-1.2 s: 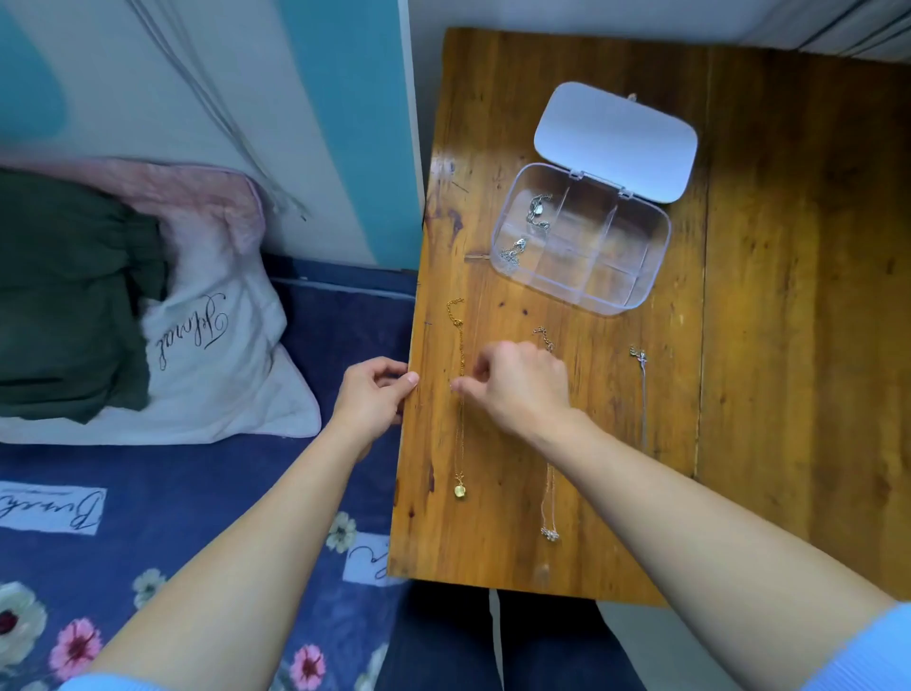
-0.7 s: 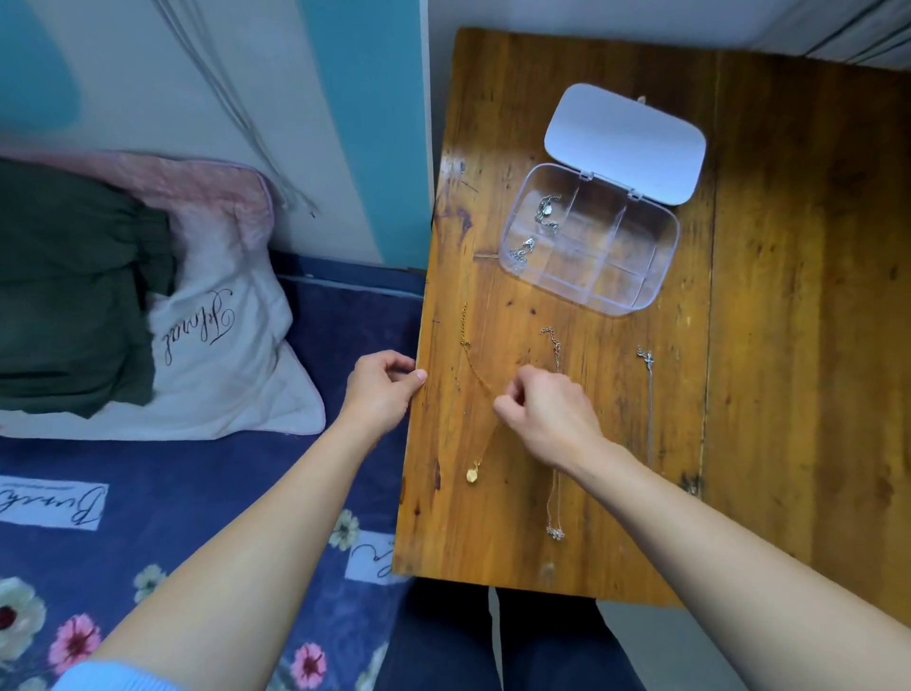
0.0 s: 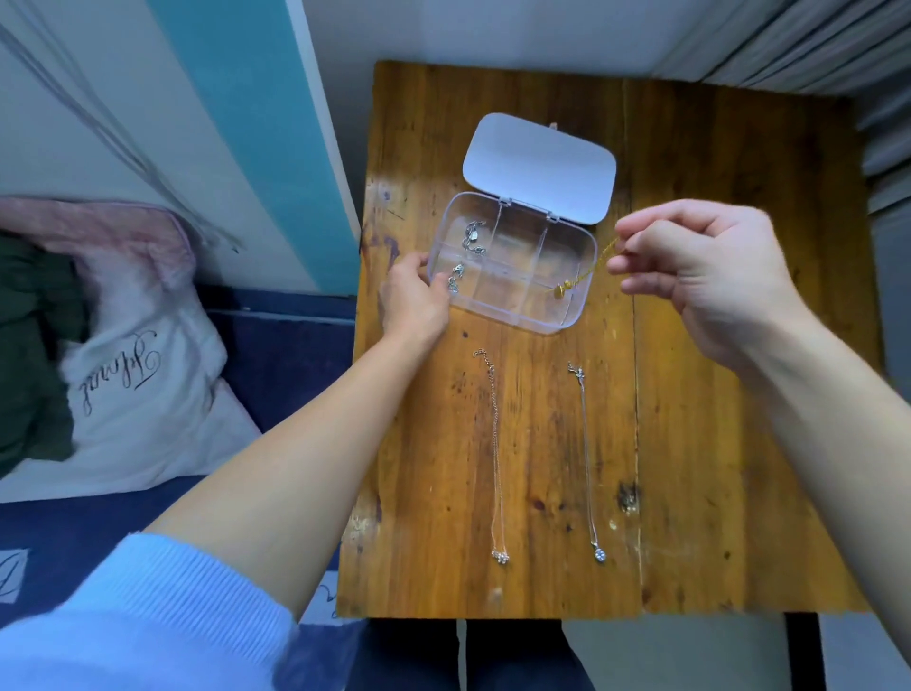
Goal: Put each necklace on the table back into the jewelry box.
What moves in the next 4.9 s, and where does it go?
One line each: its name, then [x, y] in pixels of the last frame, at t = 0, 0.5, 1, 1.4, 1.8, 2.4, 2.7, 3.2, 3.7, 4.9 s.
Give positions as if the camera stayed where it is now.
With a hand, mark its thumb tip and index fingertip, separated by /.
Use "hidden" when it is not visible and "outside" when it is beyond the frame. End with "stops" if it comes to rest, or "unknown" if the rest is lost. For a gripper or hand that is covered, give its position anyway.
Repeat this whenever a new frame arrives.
thin necklace with flower-shaped pendant: [497, 456] [497, 456] [497, 456] [502, 454] [558, 395] [543, 351] [537, 334] [530, 312] hidden [522, 310]
silver necklace with oval pendant: [587, 459] [587, 459] [587, 459] [587, 459] [587, 459] [587, 459] [587, 459] [587, 459] [587, 459] [781, 436]
clear plastic jewelry box with white lid: [512, 262] [533, 273] stops
left hand: [443, 270]/[436, 258] [477, 303]/[457, 294] [516, 445]/[480, 438] [497, 447]/[487, 442] [537, 371]/[530, 374] [534, 272]/[539, 269] [528, 295]/[527, 294] [538, 287]/[535, 289] [559, 338]/[564, 340] [727, 358]/[741, 353]
right hand: [631, 238]/[616, 230] [610, 235]/[601, 234] [602, 306]/[618, 289] [600, 315]/[607, 310] [598, 313]/[603, 311] [597, 313]/[605, 312] [596, 313]/[605, 311] [597, 314]/[605, 311] [608, 406]/[620, 405] [806, 519]/[818, 512]

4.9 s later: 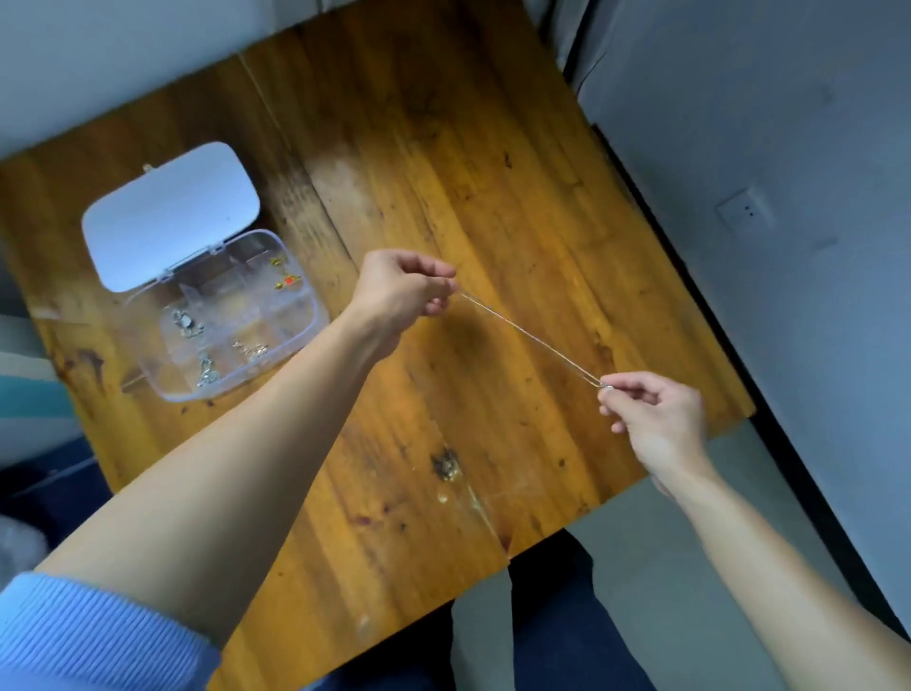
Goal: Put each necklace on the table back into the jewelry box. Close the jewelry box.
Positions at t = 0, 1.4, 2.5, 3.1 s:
silver necklace with oval pendant: [530, 338] [608, 248] stops
left hand: [446, 292]/[448, 283] [330, 218]/[329, 221] [143, 346]/[138, 331] [153, 349]/[158, 342]
right hand: [602, 395]/[600, 387] [464, 297]/[471, 295] [218, 189]/[227, 175] [322, 304]/[296, 275]

